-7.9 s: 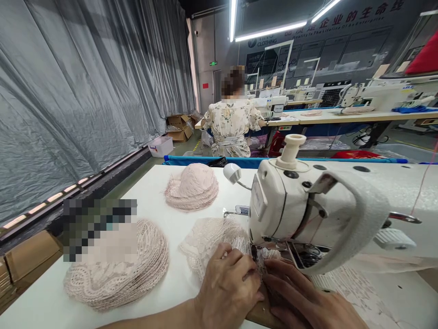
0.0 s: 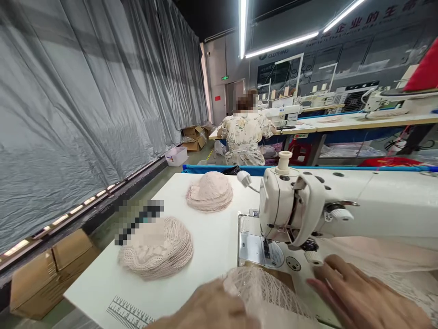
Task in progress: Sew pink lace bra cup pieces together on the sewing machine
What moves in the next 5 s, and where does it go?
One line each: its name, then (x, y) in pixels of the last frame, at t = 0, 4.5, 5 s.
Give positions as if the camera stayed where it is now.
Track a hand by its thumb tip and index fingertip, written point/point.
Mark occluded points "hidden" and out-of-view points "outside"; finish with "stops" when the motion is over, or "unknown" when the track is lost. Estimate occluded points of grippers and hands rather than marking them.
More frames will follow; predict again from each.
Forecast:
pink lace bra cup piece: (264, 298) (254, 234) (260, 243)
left hand: (243, 311)/(249, 306) (284, 281)/(266, 258) (264, 263)/(254, 268)

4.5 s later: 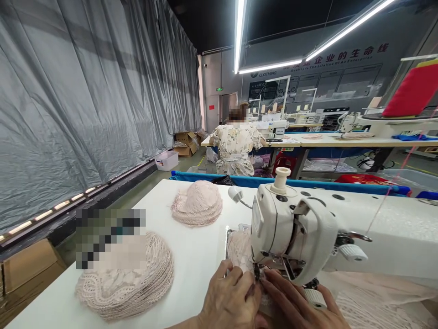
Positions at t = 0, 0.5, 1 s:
pink lace bra cup piece: (244, 256) (250, 270) (251, 264)
left hand: (277, 318)/(256, 288) (255, 297)/(243, 302) (252, 297)/(248, 294)

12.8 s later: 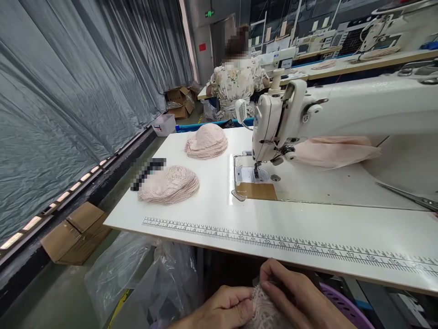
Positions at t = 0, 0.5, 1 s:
pink lace bra cup piece: (264, 313) (255, 305) (258, 308)
left hand: (255, 301)/(272, 323) (257, 295)/(250, 308) (249, 307)/(250, 314)
right hand: (264, 280)/(266, 294) (262, 292)/(257, 288) (270, 300)/(271, 309)

